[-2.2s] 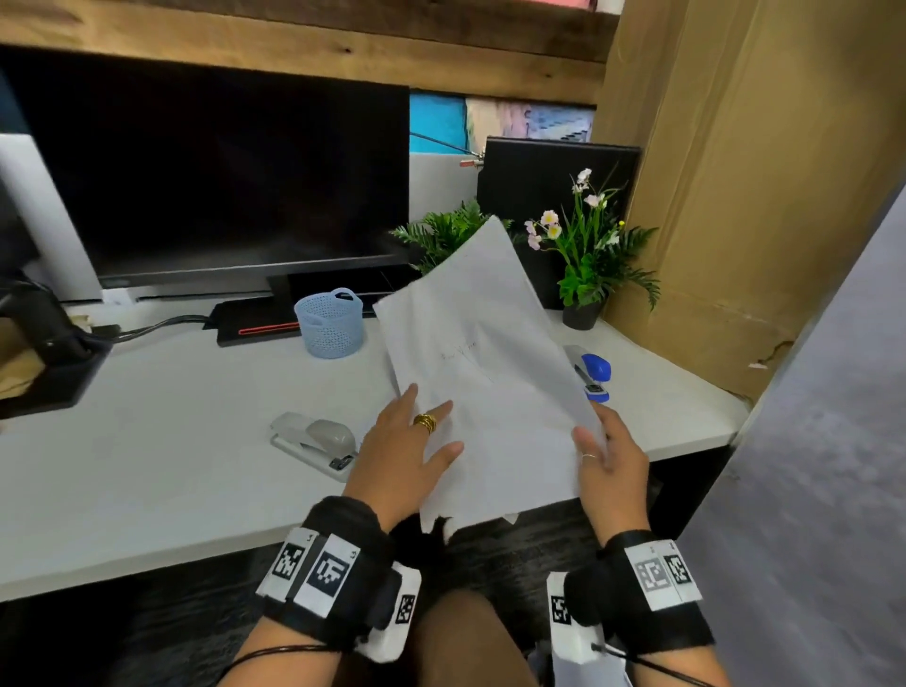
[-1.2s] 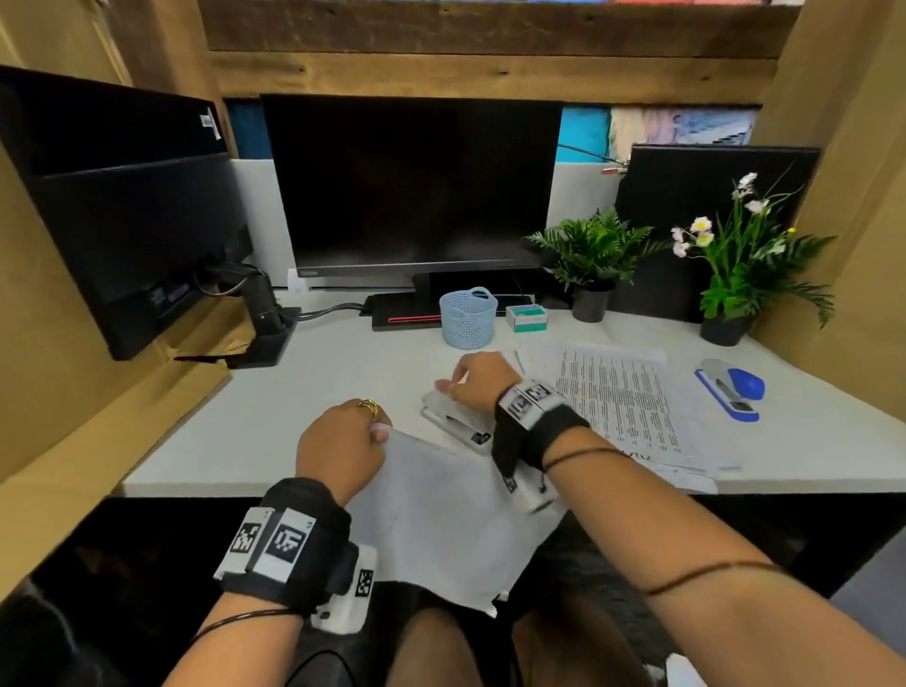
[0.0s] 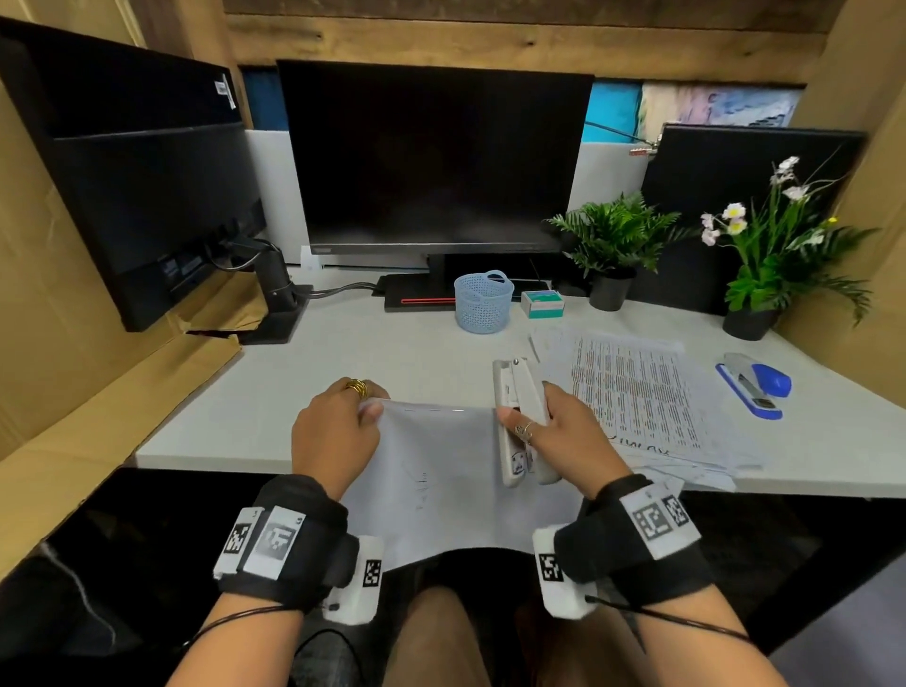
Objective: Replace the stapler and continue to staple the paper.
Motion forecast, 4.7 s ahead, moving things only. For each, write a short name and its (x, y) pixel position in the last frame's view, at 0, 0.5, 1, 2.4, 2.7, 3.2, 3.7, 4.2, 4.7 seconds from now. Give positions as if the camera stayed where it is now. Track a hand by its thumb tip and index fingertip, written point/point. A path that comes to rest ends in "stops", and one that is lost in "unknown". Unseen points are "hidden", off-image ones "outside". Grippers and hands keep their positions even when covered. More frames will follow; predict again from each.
gray stapler: (521, 418) (544, 426) (637, 404) (608, 442) (617, 446) (559, 410) (493, 403) (505, 412) (505, 412)
white paper sheets with faint handwriting: (442, 482) (487, 507) (515, 535) (535, 565) (536, 571) (510, 587) (464, 560) (548, 508) (625, 489)
left hand: (368, 397)/(382, 398) (489, 431)/(479, 435) (520, 447)/(509, 446) (573, 483)/(552, 494) (575, 472)/(554, 464) (517, 449)/(512, 462) (485, 446)/(474, 455) (563, 452)/(547, 456) (611, 480)/(604, 486)
right hand: (501, 407)/(510, 397) (525, 409)/(537, 414) (637, 368)/(608, 372) (601, 397)/(578, 407) (611, 388)/(595, 401) (537, 375)/(559, 381) (481, 396)/(510, 381) (586, 474)/(589, 470) (685, 493)/(667, 489)

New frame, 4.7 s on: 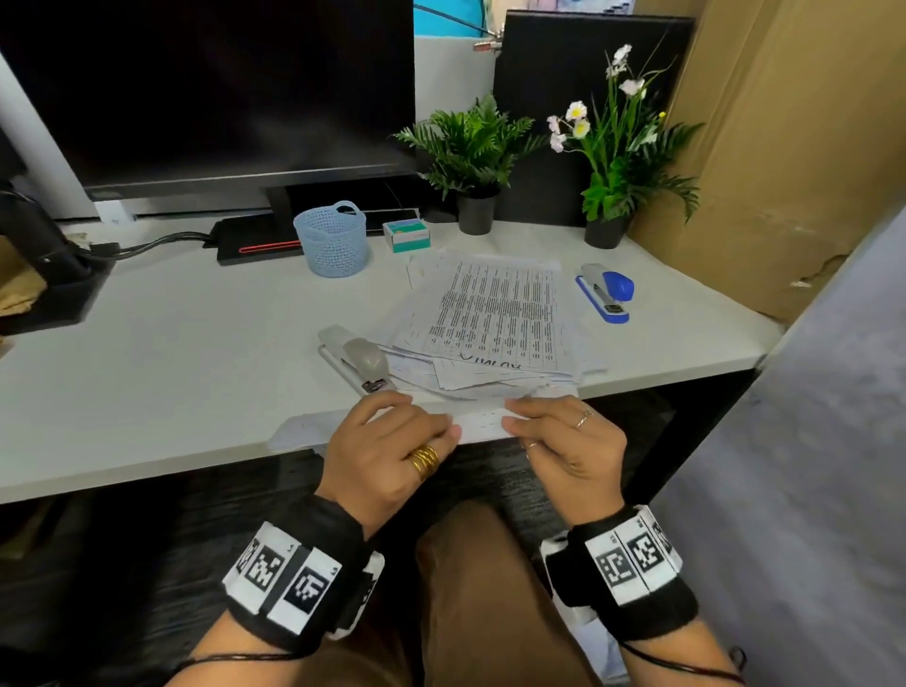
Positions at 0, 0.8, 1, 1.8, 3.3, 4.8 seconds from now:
white paper sheets with faint handwriting: (467, 425) (598, 505) (635, 514) (643, 543) hidden hidden
printed paper sheets with handwritten heading: (493, 314) (493, 314) (493, 314) (493, 314) (498, 320) (354, 224)
left hand: (448, 420)/(447, 426) (536, 436)/(548, 440) (567, 443)/(576, 444) (608, 539)/(638, 493) (570, 394)/(545, 325) (364, 253)/(361, 212)
right hand: (525, 416)/(508, 416) (664, 497)/(655, 465) (704, 492)/(685, 476) (706, 506)/(700, 479) (602, 386)/(595, 377) (391, 401)/(393, 355)

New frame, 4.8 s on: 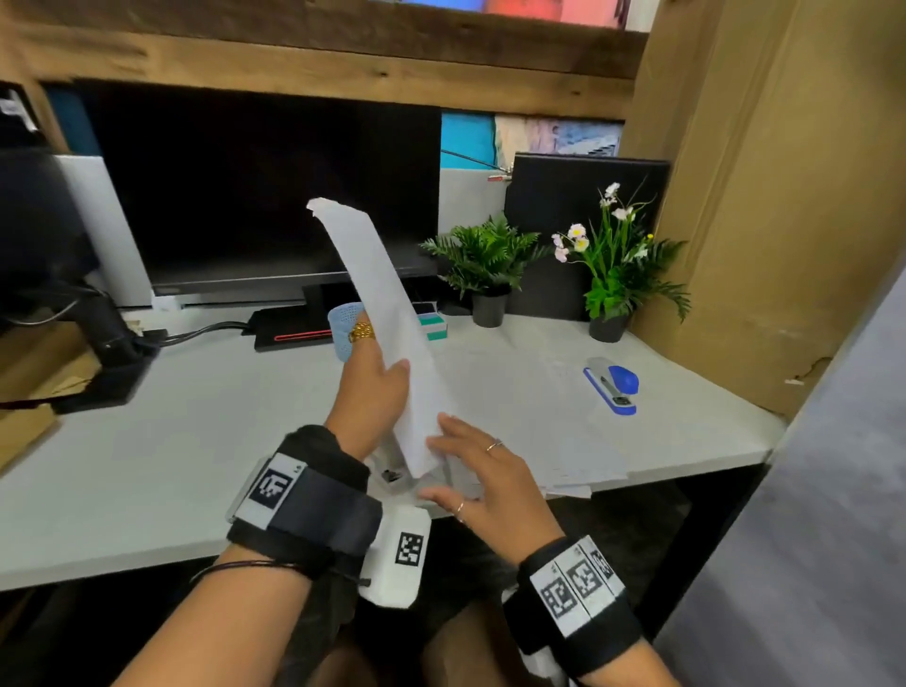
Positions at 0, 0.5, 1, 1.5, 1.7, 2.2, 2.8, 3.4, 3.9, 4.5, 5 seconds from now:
gray stapler: (389, 467) (336, 472) (340, 434) (392, 402) (408, 385) (448, 356) (471, 382) (438, 396) (505, 368) (459, 350) (449, 362)
printed paper sheets with handwritten heading: (389, 326) (266, 377) (219, 336) (275, 397) (288, 418) (319, 462) (332, 446) (349, 496) (355, 519) (357, 527) (356, 528)
left hand: (402, 354)/(401, 320) (232, 330)/(197, 274) (176, 306)/(138, 260) (214, 358)/(188, 334) (220, 391)/(199, 371) (231, 431)/(218, 401) (253, 428)/(242, 405) (387, 390)/(372, 355) (386, 383)/(379, 368) (403, 401)/(379, 416) (406, 398)/(378, 410)
right hand: (421, 490)/(422, 445) (347, 429)/(376, 427) (325, 437)/(351, 403) (377, 412)/(374, 412) (387, 387)/(387, 383) (436, 367)/(452, 358) (452, 374)/(447, 371) (415, 401)/(415, 389) (503, 344)/(506, 344) (441, 355)/(448, 334) (433, 339)/(438, 333)

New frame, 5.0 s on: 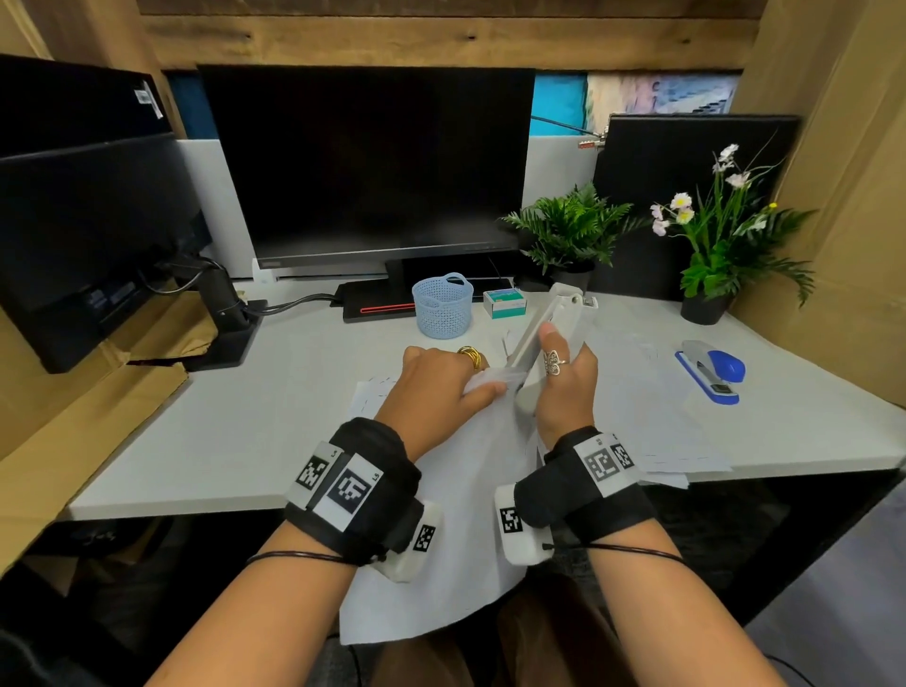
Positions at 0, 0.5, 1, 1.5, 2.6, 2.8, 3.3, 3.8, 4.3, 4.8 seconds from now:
gray stapler: (553, 340) (549, 343) (560, 343) (534, 336) hidden hidden hidden (465, 425) stops
printed paper sheets with handwritten heading: (456, 496) (450, 499) (452, 503) (437, 505) (447, 456) (454, 457) (491, 459) (697, 546) (779, 611) (789, 675)
left hand: (504, 374)/(474, 385) (505, 382)/(476, 391) (512, 383)/(478, 399) (479, 382)/(450, 401) (469, 375)/(462, 369) (466, 369)/(464, 377) (508, 394)/(508, 373) (644, 474)/(635, 474) (797, 577)/(807, 604) (748, 525)/(760, 500)
right hand: (536, 317)/(538, 310) (538, 322)/(535, 327) (564, 318)/(555, 325) (515, 309)/(529, 327) (509, 384)/(496, 374) (522, 392)/(505, 392) (583, 400)/(549, 390) (771, 509)/(743, 483) (796, 573)/(782, 546) (873, 652)/(820, 597)

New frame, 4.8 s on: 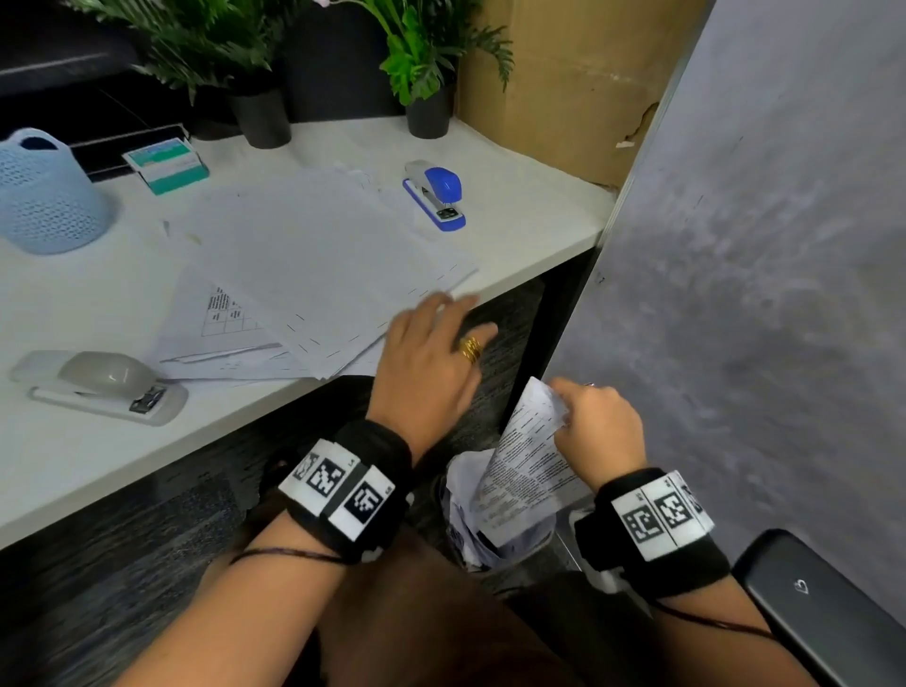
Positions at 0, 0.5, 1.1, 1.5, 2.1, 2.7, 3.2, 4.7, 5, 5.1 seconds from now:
gray stapler: (99, 385) (99, 385) (99, 385) (99, 385) (99, 385) (99, 385) (49, 382) (144, 394) (164, 372) (179, 372)
printed paper sheets with handwritten heading: (527, 467) (484, 492) hidden hidden hidden hidden hidden hidden hidden hidden
white paper sheets with large lettering: (314, 262) (314, 262) (314, 262) (322, 260) (228, 184) (1, 557) (43, 618) outside outside outside
left hand: (472, 360)/(480, 329) (451, 345)/(444, 283) (411, 324)/(394, 260) (376, 351)/(371, 314) (299, 254)/(292, 193) outside outside (112, 455)/(116, 513) (119, 453)/(108, 511) (116, 456)/(117, 520)
right hand: (577, 421)/(543, 391) (487, 464)/(485, 460) (460, 324)/(454, 332) (421, 298)/(441, 334) (421, 217)/(422, 174) (116, 397)/(107, 368) (31, 393)/(100, 348) (79, 339)/(88, 337) (109, 302)/(122, 305) (139, 307)/(136, 317)

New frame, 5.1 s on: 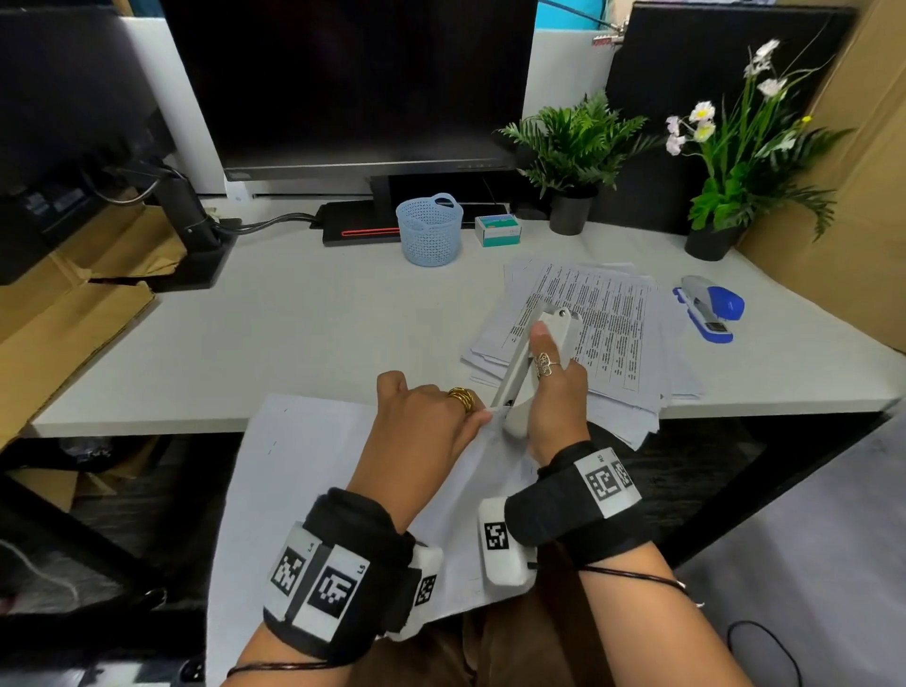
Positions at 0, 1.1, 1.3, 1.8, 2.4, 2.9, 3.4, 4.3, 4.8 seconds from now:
gray stapler: (535, 368) (431, 350) stops
white paper sheets with large lettering: (347, 503) (368, 482) (441, 443) (524, 426) (726, 525) (731, 528) (732, 588) hidden hidden
paper sheets with printed table: (595, 326) (595, 326) (595, 326) (595, 326) (595, 326) (595, 326) (595, 326) (595, 326) (597, 349)
left hand: (485, 403)/(455, 443) (415, 387)/(411, 397) (472, 402)/(469, 392) (506, 415)/(518, 416) (641, 482)/(689, 467) (665, 543)/(772, 528) (706, 415)/(690, 372) (663, 416)/(664, 386) (618, 444)/(623, 422)
right hand: (530, 320)/(522, 325) (446, 402)/(447, 378) (521, 393)/(509, 386) (588, 420)/(570, 405) (777, 492)/(758, 499) (775, 528)/(774, 522) (788, 586)/(777, 579) (700, 467)/(694, 466) (653, 387)/(674, 439)

